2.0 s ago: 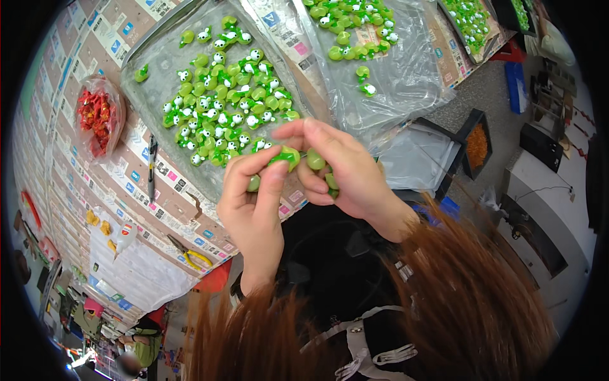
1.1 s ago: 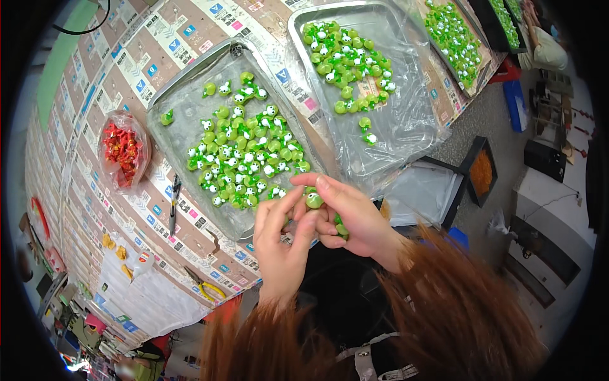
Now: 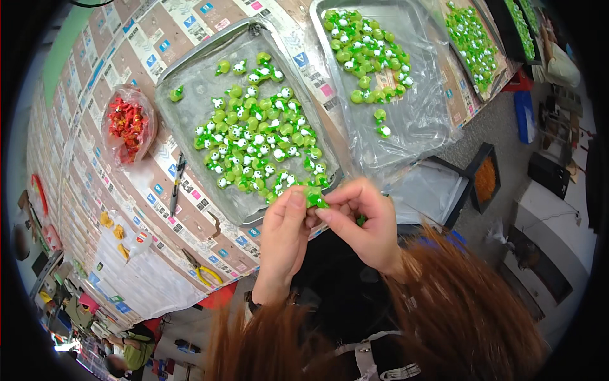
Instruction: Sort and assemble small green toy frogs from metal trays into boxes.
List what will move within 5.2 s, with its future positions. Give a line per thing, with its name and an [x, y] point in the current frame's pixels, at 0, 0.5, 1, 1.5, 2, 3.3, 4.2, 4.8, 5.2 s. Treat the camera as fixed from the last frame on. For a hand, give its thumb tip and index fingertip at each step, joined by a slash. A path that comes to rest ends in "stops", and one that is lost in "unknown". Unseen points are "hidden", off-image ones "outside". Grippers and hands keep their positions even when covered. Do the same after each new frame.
small green toy frog: hidden [87, 293] [86, 340] hidden hidden hidden hidden [269, 202] [267, 201]
small green toy frog: hidden hidden hidden hidden hidden [310, 219] [322, 228] [311, 194] [321, 181]
left hand: [293, 190]/[315, 194] [313, 221]/[328, 224] [349, 223]/[355, 220] [285, 247]/[300, 234] [263, 256]/[276, 253] [279, 206]/[274, 178] [274, 183]/[295, 188] [284, 192]/[280, 174] [299, 192]/[296, 180]
right hand: [327, 214]/[332, 201] [350, 214]/[352, 213] [351, 170]/[349, 172] [380, 268]/[370, 262] [303, 204]/[295, 213] [298, 192]/[286, 181] [305, 195]/[300, 226] [319, 178]/[294, 169] [329, 170]/[313, 147]

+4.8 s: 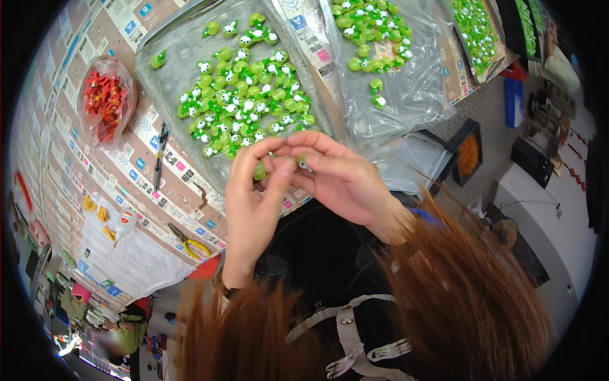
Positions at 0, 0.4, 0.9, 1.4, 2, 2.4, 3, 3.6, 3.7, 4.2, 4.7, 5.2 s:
small green toy frog: [304, 162] [317, 149] [300, 162] [308, 162] hidden hidden hidden hidden hidden hidden hidden hidden
handful of green toy frogs: hidden hidden hidden hidden hidden hidden [403, 82] [335, 166] [335, 173] [334, 168] [325, 188] [331, 160]
small green toy frog: hidden hidden hidden hidden hidden hidden hidden [302, 142] [292, 143] [290, 156] hidden hidden
left hand: [275, 160]/[270, 140] [292, 160]/[289, 147] [279, 154]/[305, 155] [278, 152]/[310, 158] [241, 137]/[256, 127] [245, 130]/[260, 122] [280, 122]/[294, 115] [295, 141]/[304, 134] [273, 134]/[287, 141] [259, 138]/[279, 144] [314, 167]/[312, 149] [271, 141]/[287, 125]
right hand: [314, 145]/[285, 136] [327, 137]/[307, 112] [301, 183]/[308, 124] [312, 182]/[326, 162] [343, 35]/outside [357, 30]/[361, 18] [408, 61]/[386, 53] [323, 123]/[309, 148] [317, 133]/[307, 144] [302, 168]/[303, 150] [328, 115]/[288, 123] [302, 160]/[307, 135]

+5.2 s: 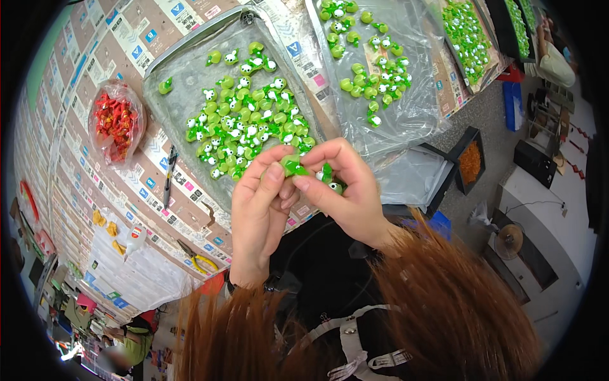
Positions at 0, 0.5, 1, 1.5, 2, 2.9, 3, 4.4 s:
handful of green toy frogs: [330, 181] [327, 201] [328, 195] [332, 191] [335, 197] [332, 199] [332, 199] hidden
small green toy frog: [292, 167] [283, 151] hidden hidden hidden hidden hidden hidden
left hand: [275, 165]/[290, 149] [261, 156]/[268, 139] [304, 185]/[306, 172] [302, 189]/[289, 176] [311, 199]/[295, 187] [290, 182]/[280, 176] [289, 184]/[279, 178] [266, 172]/[290, 173]
right hand: [303, 182]/[307, 159] [313, 170]/[301, 154] [316, 143]/[295, 136] [313, 145]/[292, 160] [315, 148]/[292, 167] [315, 148]/[291, 157] [312, 152]/[290, 162] [306, 197]/[308, 188]

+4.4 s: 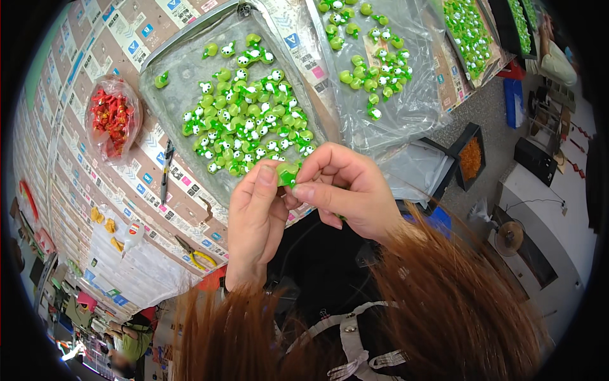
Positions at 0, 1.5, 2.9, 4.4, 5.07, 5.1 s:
handful of green toy frogs: hidden [347, 185] [312, 170] hidden hidden hidden
handful of green toy frogs: hidden hidden hidden [390, 105] [328, 148] [328, 147]
left hand: [261, 166]/[286, 167] [263, 166]/[288, 146] [295, 180]/[297, 170] [278, 149]/[281, 135] [282, 167]/[258, 129] [282, 168]/[257, 130]
right hand: [302, 192]/[304, 182] [341, 132]/[322, 137] [323, 144]/[313, 177] [396, 81]/[379, 75] [331, 116]/[305, 120] [331, 114]/[304, 118]

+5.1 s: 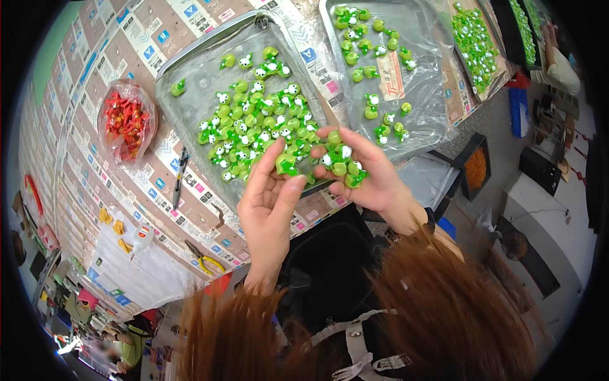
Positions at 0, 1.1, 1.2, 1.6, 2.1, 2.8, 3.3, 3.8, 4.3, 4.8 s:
handful of green toy frogs: [342, 160] [333, 195] [332, 192] [335, 196] [338, 206] [334, 190] [342, 197] [354, 199] [347, 190] [341, 206]
small green toy frog: [287, 165] [276, 178] [277, 183] [282, 184] hidden hidden hidden hidden hidden hidden
small green toy frog: hidden hidden hidden hidden [304, 180] [284, 181] [274, 185] hidden hidden hidden
small green toy frog: hidden hidden hidden hidden [320, 166] [312, 181] [306, 186] [297, 187] hidden hidden
small green toy frog: hidden hidden hidden hidden hidden hidden hidden hidden [318, 167] [304, 178]
left hand: [299, 180]/[276, 143] [267, 180]/[284, 158] [259, 172]/[272, 156] [301, 177]/[308, 166] [288, 175]/[302, 171] [289, 180]/[297, 169] [283, 175]/[306, 172] [272, 176]/[305, 182] [289, 177]/[296, 161] [286, 167]/[291, 170]
right hand: [346, 129]/[320, 131] [328, 151]/[297, 170] [330, 149]/[293, 163] [321, 159]/[292, 150] [317, 180]/[291, 160] [313, 187]/[303, 154] [315, 198]/[308, 171] [333, 196]/[326, 160] [330, 159]/[311, 154] [322, 172]/[311, 177]

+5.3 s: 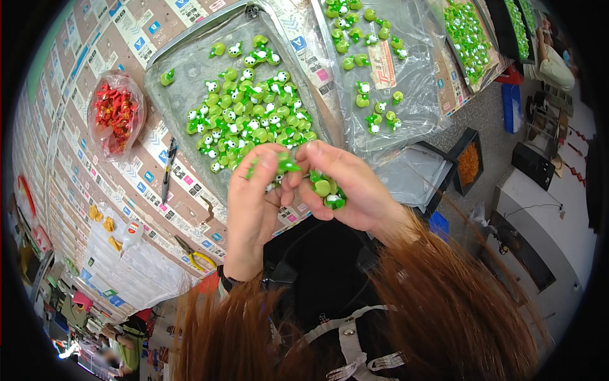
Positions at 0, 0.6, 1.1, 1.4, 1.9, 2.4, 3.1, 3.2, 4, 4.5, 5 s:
handful of green toy frogs: [327, 190] [323, 175] [331, 197] [329, 164] [321, 160] [321, 166] hidden hidden hidden hidden hidden
small green toy frog: hidden hidden hidden hidden hidden [297, 168] [302, 159] [300, 159] [269, 171] [278, 177] hidden
left hand: [265, 150]/[282, 152] [298, 165]/[297, 147] [275, 157]/[293, 151] [232, 151]/[247, 131] [284, 158]/[289, 148] [278, 156]/[298, 161] [290, 169]/[298, 148] [285, 167]/[297, 147] [272, 165]/[279, 156] [303, 182]/[287, 170] [353, 61]/[344, 35]
right hand: [312, 152]/[301, 165] [313, 136]/[304, 167] [313, 159]/[305, 183] [336, 135]/[308, 137] [313, 167]/[301, 132] [310, 184]/[312, 138] [320, 156]/[311, 154] [318, 162]/[310, 156] [329, 163]/[313, 142] [336, 157]/[302, 148] [377, 125]/[396, 88]

